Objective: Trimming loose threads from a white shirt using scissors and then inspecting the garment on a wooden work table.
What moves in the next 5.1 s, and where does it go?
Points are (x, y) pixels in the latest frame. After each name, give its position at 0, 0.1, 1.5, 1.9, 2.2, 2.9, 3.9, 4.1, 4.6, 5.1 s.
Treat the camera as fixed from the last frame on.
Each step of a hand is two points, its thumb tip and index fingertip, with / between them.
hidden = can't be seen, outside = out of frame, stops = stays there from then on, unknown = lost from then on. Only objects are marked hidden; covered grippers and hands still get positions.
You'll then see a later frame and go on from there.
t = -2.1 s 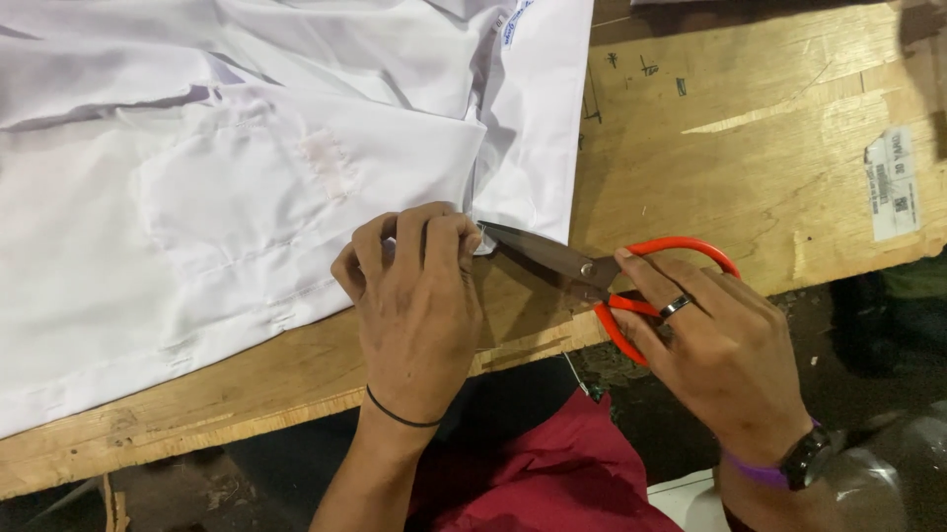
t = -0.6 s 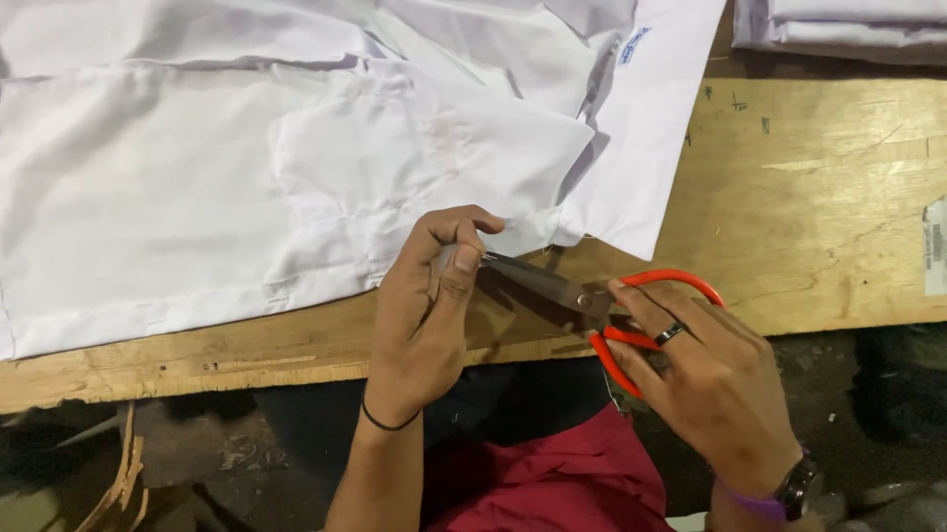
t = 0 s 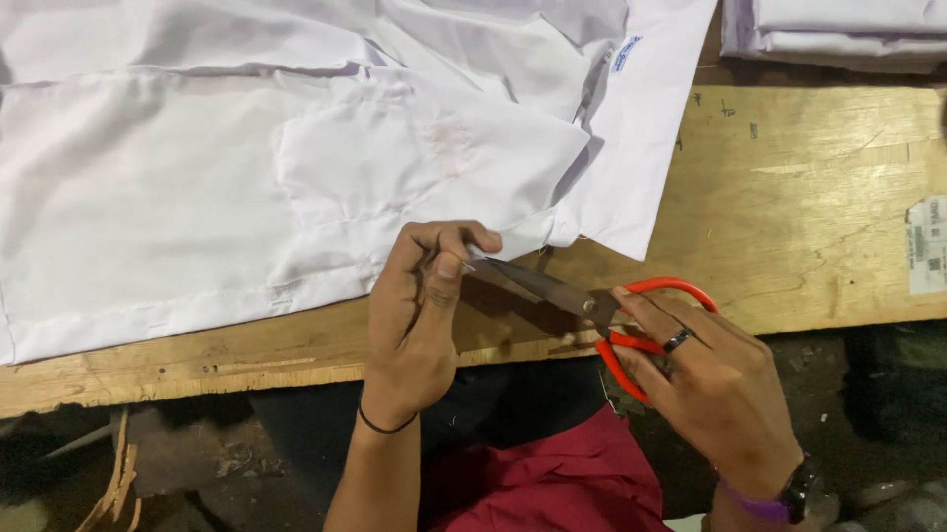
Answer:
red-handled scissors: (599, 309) (633, 319) (587, 306) (670, 320) (718, 326) (721, 317) (679, 300) stops
white collared shirt: (318, 145) (314, 143) (314, 143) (314, 143) (327, 130) (349, 121) (354, 138) (348, 140) stops
left hand: (448, 253)/(471, 260) (442, 261)/(464, 261) (459, 272)/(481, 276) (489, 291)/(501, 285) (557, 249)/(595, 222) (593, 225)/(598, 232) (582, 219)/(585, 227) stops
right hand: (627, 346)/(625, 289) (655, 359)/(652, 300) (607, 343)/(609, 285) (677, 363)/(696, 303) (720, 371)/(747, 309) (726, 360)/(754, 299) (689, 342)/(709, 285) (687, 344)/(705, 286) (679, 333)/(703, 281) (678, 336)/(703, 283)

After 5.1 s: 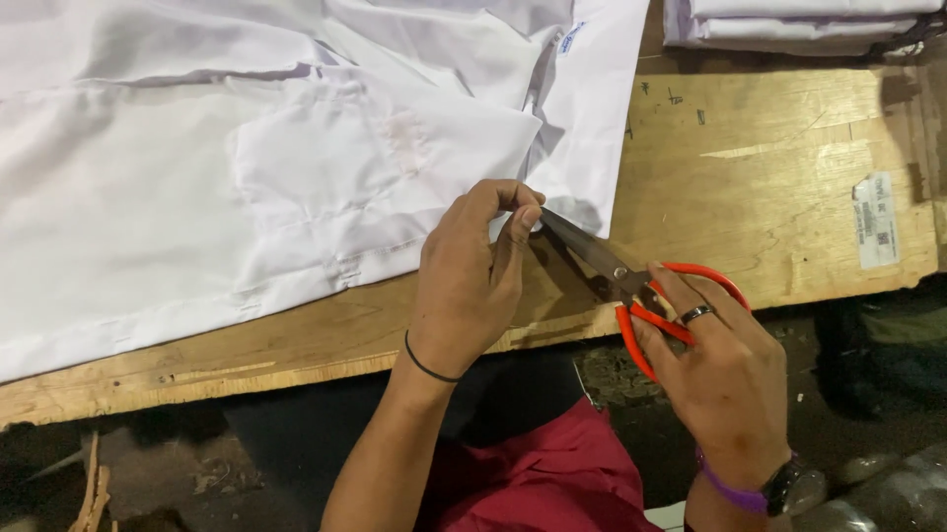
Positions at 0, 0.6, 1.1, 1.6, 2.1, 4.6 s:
red-handled scissors: (630, 282) (623, 278) (623, 278) (632, 276) (753, 311) (755, 246)
white collared shirt: (296, 140) (290, 135) (293, 131) (299, 135) (299, 135) (269, 111)
left hand: (528, 209)/(533, 216) (522, 212)/(530, 219) (524, 207)/(528, 218) (497, 223)/(505, 228) (352, 401)/(364, 357) (127, 248)/(78, 222)
right hand: (638, 319)/(657, 265) (636, 318)/(651, 262) (631, 315)/(652, 261) (636, 312)/(659, 262) (718, 341)/(733, 324) (532, 121)/(546, 55)

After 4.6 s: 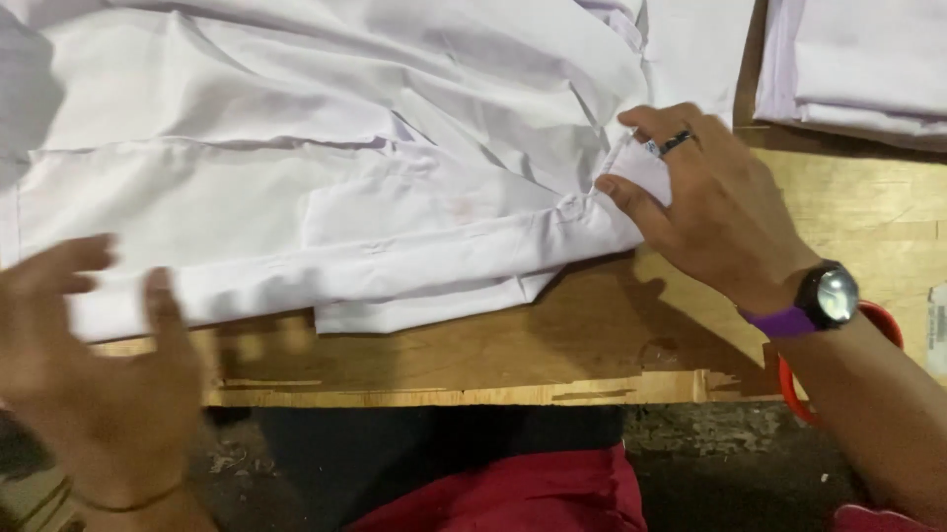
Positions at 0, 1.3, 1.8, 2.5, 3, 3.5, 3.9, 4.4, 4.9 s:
red-handled scissors: (829, 355) (796, 320) (806, 360) (685, 258) (675, 253) stops
left hand: (214, 265)/(179, 241) (529, 199)/(536, 217) (500, 199)/(518, 219) (501, 198)/(522, 209) (490, 197)/(525, 208) (491, 198)/(530, 206) (512, 190)/(533, 203) (498, 197)/(528, 201) (528, 204)/(540, 196)
right hand: (610, 184)/(634, 121) (799, 381)/(822, 315) (805, 410)/(852, 351) (706, 302)/(721, 238) (698, 294)/(711, 232) (698, 297)/(710, 237) (692, 295)/(705, 238) (692, 299)/(705, 244) (696, 291)/(703, 229)

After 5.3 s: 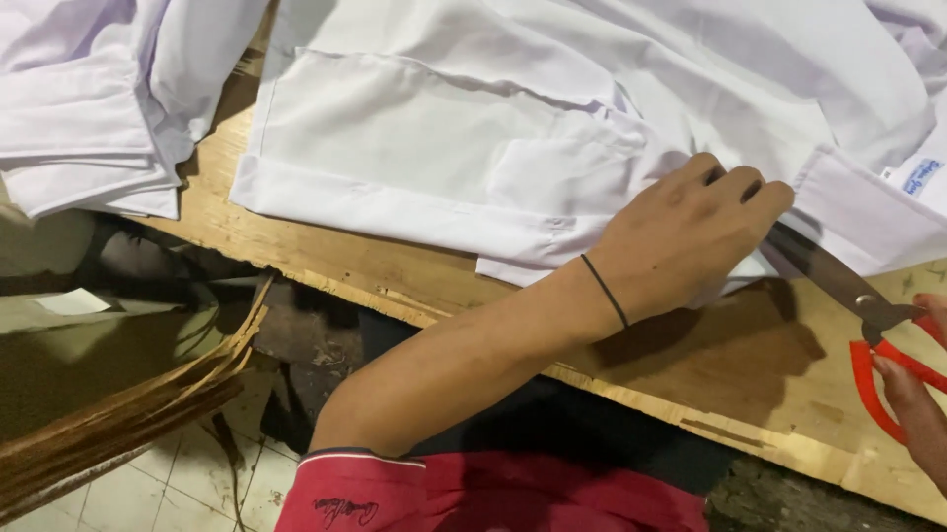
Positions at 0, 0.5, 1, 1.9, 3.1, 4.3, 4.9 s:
red-handled scissors: (882, 315) (866, 329) (892, 345) (777, 333) (770, 314) (879, 449) outside
white collared shirt: (577, 111) (582, 111) (610, 101) (589, 83) (579, 88) (590, 88) (590, 88)
left hand: (712, 226)/(759, 208) (773, 194)/(759, 207) (784, 188)/(774, 203) (705, 172)/(695, 203) (722, 199)/(704, 220) (721, 430)/(735, 443) (656, 341)/(723, 328)
right hand: (877, 342)/(909, 291) (876, 375)/(922, 311) (896, 404)/outside (774, 384)/(823, 322) (786, 365)/(838, 320) (878, 482)/(915, 436) outside

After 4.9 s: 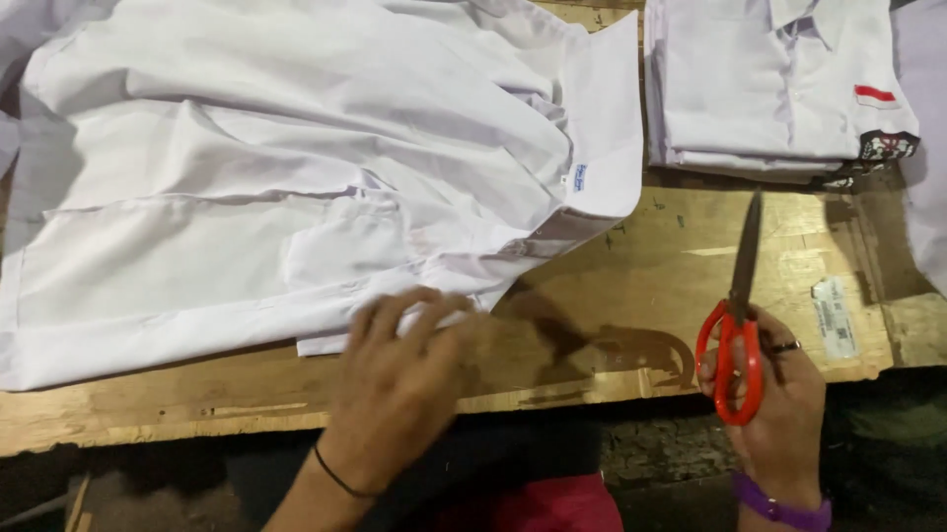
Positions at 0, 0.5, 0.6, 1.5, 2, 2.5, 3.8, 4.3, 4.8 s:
red-handled scissors: (737, 310) (567, 340) (560, 317) (556, 265) (560, 267) (547, 274) (532, 306) (484, 303) (479, 303)
white collared shirt: (318, 177) (320, 183) (319, 180) (319, 182) (327, 170) (320, 174) (291, 186) stops
left hand: (453, 345)/(485, 312) (421, 280)/(417, 268) (420, 273)/(419, 268) (390, 274)/(408, 270) (404, 263)/(414, 270) (400, 261)/(412, 273) (344, 260)/(369, 274) (321, 266)/(348, 272) (317, 263)/(346, 275)
right hand: (741, 333)/(732, 316) (586, 372)/(586, 318) (578, 355)/(576, 297) (592, 291)/(568, 241) (589, 299)/(581, 241) (572, 303)/(566, 247) (561, 340)/(546, 278) (509, 331)/(501, 286) (508, 332)/(496, 282)

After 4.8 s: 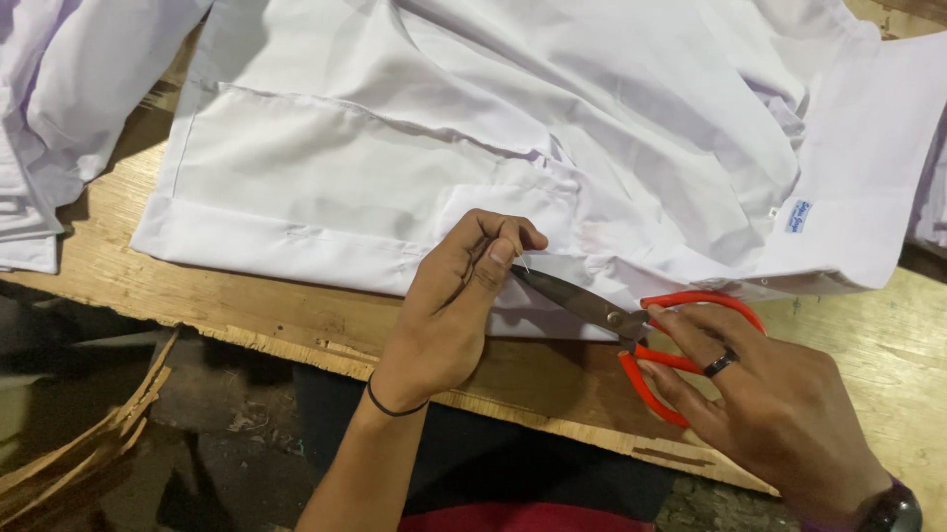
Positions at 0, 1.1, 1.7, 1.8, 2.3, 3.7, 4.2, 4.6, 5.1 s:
red-handled scissors: (630, 327) (628, 302) (629, 310) (629, 310) (632, 312) (627, 309) stops
white collared shirt: (511, 140) (521, 128) (528, 136) (527, 137) (524, 136) (520, 142) (523, 142) (527, 143) (542, 101)
left hand: (504, 239)/(523, 259) (496, 239)/(517, 252) (511, 257)/(528, 271) (508, 256)/(527, 269) (505, 249)/(524, 263) (506, 242)/(526, 255) (512, 246)/(532, 258) stops
right hand: (652, 370)/(662, 313) (662, 347)/(652, 279) (661, 346)/(647, 283) (662, 346)/(647, 283) (665, 345)/(653, 283) (653, 354)/(645, 284) (652, 344)/(647, 285) (659, 347)/(645, 282) (653, 351)/(639, 285)

